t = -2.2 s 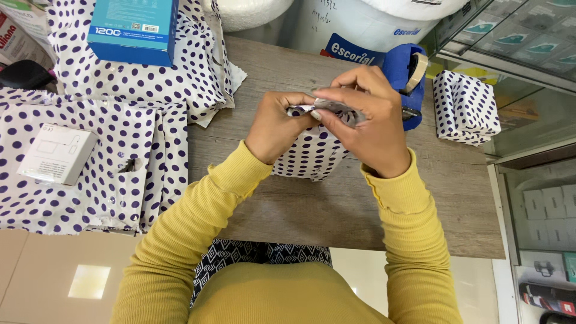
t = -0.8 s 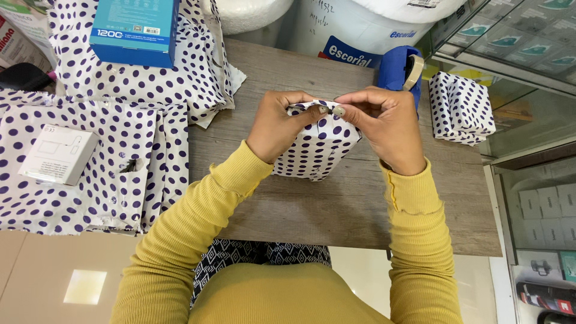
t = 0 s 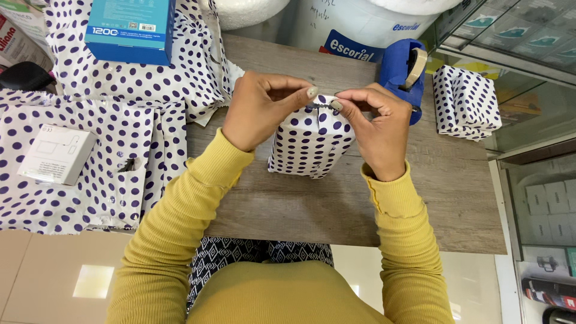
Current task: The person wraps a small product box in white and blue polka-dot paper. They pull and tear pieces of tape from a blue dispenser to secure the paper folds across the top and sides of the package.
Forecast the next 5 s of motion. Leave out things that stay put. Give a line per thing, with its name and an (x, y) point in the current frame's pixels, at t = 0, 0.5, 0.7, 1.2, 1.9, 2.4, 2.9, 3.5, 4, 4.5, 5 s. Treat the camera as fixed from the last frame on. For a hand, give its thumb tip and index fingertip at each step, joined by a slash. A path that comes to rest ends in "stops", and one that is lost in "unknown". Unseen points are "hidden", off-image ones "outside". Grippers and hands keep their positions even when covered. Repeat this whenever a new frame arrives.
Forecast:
polka-dot wrapped box: (311, 137) (310, 137) (310, 140) (309, 144) (307, 147) (308, 153) stops
left hand: (314, 89)/(314, 84) (311, 102)/(315, 88) (309, 105)/(316, 96) (310, 112)/(316, 105) (314, 121)/(313, 106) (322, 143)/(321, 125) (316, 146)/(314, 136) (317, 152)/(318, 134) (298, 130)/(305, 130) (299, 127)/(303, 129) (292, 139)/(291, 147)
right hand: (332, 97)/(336, 95) (331, 96)/(335, 95) (332, 101)/(335, 100) (332, 105)/(330, 107) (330, 107)/(329, 110) (326, 126)/(330, 131) (326, 167)/(330, 135) (320, 154)/(324, 142) (320, 153)/(325, 140) (318, 151)/(324, 131) (319, 152)/(322, 137)

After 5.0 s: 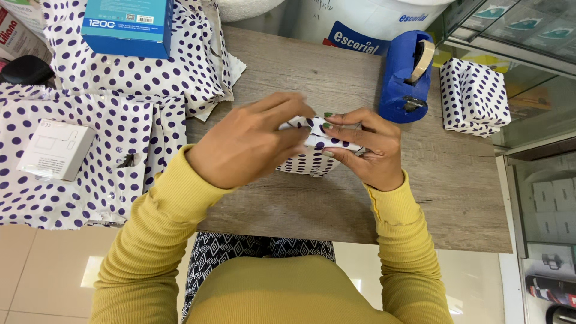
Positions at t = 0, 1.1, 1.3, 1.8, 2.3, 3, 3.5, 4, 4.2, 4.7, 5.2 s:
polka-dot wrapped box: (315, 146) (322, 125) (333, 110) (330, 109) (327, 110) (328, 108) (329, 110) stops
blue tape dispenser: (407, 76) (407, 76) (407, 76) (407, 76) (407, 76) (407, 76) (407, 76) (414, 77) (415, 78) (425, 76) (425, 75)
left hand: (294, 132)/(293, 141) (313, 139)/(323, 118) (325, 128)/(335, 106) (321, 127)/(331, 107) (320, 127)/(330, 106) (320, 126)/(330, 104) (321, 127)/(329, 106) (321, 129)/(333, 109) (321, 129)/(333, 109) (319, 130)/(332, 108) (314, 129)/(333, 110)
right hand: (322, 146)/(326, 131) (437, 115)/(426, 79) (458, 90)/(430, 97) (443, 88)/(421, 92) (468, 106)/(434, 114) (415, 109)/(404, 120) (416, 105)/(403, 125) (413, 101)/(406, 118) (411, 101)/(405, 117) (407, 94)/(400, 111) (403, 95)/(399, 110)

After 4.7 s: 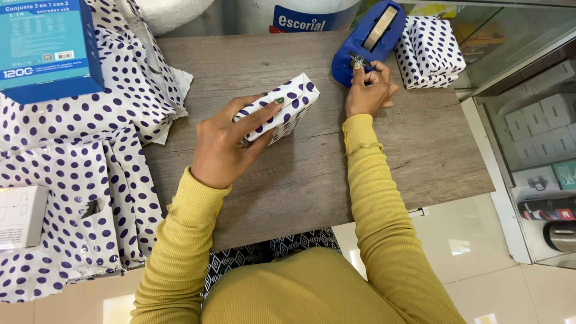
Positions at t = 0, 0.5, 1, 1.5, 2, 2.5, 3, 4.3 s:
polka-dot wrapped box: (278, 108) (278, 108) (281, 125) (284, 141) (285, 143) (286, 145) (286, 147) (287, 158)
blue tape dispenser: (368, 44) (367, 44) (346, 56) stops
piece of clear tape: hidden hidden (349, 58) (282, 87) (279, 88) (276, 98) (272, 107) (288, 109)
left hand: (273, 128)/(276, 105) (267, 129)/(278, 106) (267, 140)/(280, 120) (277, 152)/(290, 138) (276, 155)/(288, 138) (279, 159)/(292, 140) (278, 161)/(293, 146) (282, 169)/(297, 148)
right hand: (357, 66)/(354, 85) (352, 69)/(353, 84) (345, 130)/(338, 82) (374, 77)/(283, 106) (344, 106)/(269, 103) (324, 135)/(279, 78) (356, 120)/(277, 119) (291, 117)/(303, 116)

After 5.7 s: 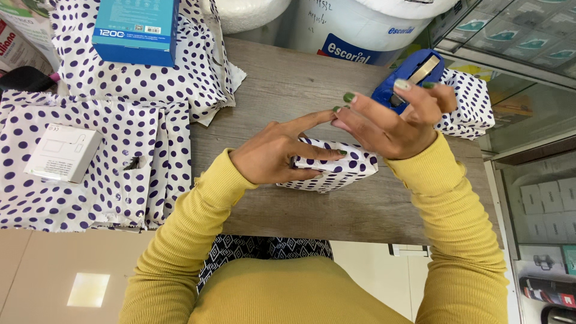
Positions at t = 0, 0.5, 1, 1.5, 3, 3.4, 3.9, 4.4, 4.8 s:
polka-dot wrapped box: (329, 164) (328, 160) (331, 165) (334, 168) (331, 167) (331, 167) (330, 167) (334, 167) (327, 151)
piece of clear tape: (337, 115) (347, 116) (347, 112) (342, 113) (351, 116) (351, 115) (355, 114) (353, 111) (357, 117)
left hand: (318, 173)/(343, 157) (322, 168)/(348, 150) (324, 170)/(345, 148) (325, 173)/(345, 152) (328, 168)/(351, 147) (328, 169)/(349, 148) (327, 171)/(349, 145) (330, 170)/(351, 154) (325, 158)/(336, 146)
right hand: (346, 115)/(342, 111) (346, 125)/(348, 120) (346, 126)/(355, 124) (338, 124)/(347, 108) (344, 124)/(359, 116) (348, 118)/(356, 116) (349, 135)/(371, 108) (370, 101)/(351, 111) (444, 111)/(440, 127)

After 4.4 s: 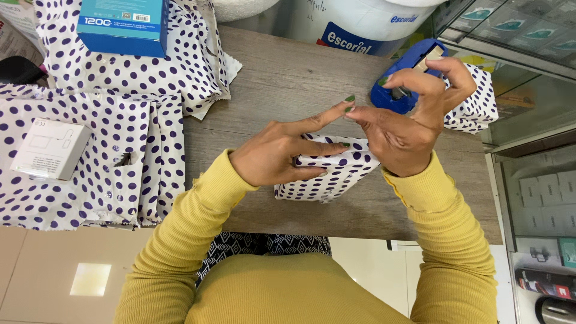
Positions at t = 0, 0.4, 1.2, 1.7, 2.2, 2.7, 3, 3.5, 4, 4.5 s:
polka-dot wrapped box: (328, 166) (322, 148) (335, 145) (335, 156) (336, 158) (341, 155) (339, 157) (339, 145) (335, 148) (329, 142)
piece of clear tape: (349, 108) (353, 114) (361, 125) (356, 147) (356, 148) (362, 154) (365, 158) (354, 148) (356, 135) (345, 132)
left hand: (325, 169)/(346, 152) (320, 156)/(331, 144) (328, 162)/(335, 163) (328, 176)/(328, 171) (318, 190)/(331, 176) (327, 188)/(332, 173) (326, 186)/(335, 175) (322, 175)/(333, 166) (324, 174)/(326, 162) (325, 168)/(324, 158)
right hand: (367, 97)/(347, 108) (445, 109)/(440, 125) (381, 140)/(374, 143) (400, 159)/(401, 153) (411, 157)/(411, 147) (404, 176)/(404, 170) (360, 162)/(372, 161) (357, 152)/(368, 152) (375, 132)/(386, 132) (368, 111)/(374, 119)

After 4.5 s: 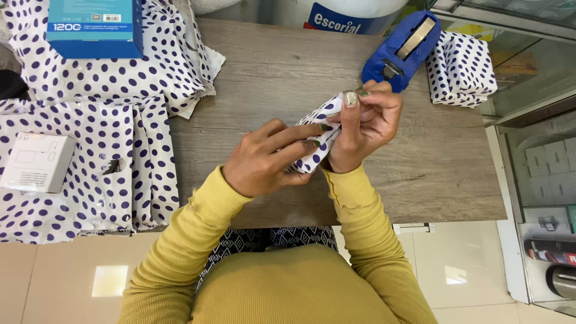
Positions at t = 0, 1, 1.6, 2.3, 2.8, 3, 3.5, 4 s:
piece of clear tape: (334, 120) (338, 132) (336, 136) (340, 133) (337, 132) (337, 132) (332, 133) (330, 131)
right hand: (355, 96)/(363, 103) (337, 132)/(350, 130) (326, 138)/(349, 129) (329, 133)/(364, 97) (335, 128)/(341, 109) (341, 122)/(341, 109) (315, 153)/(341, 103) (311, 157)/(344, 98)

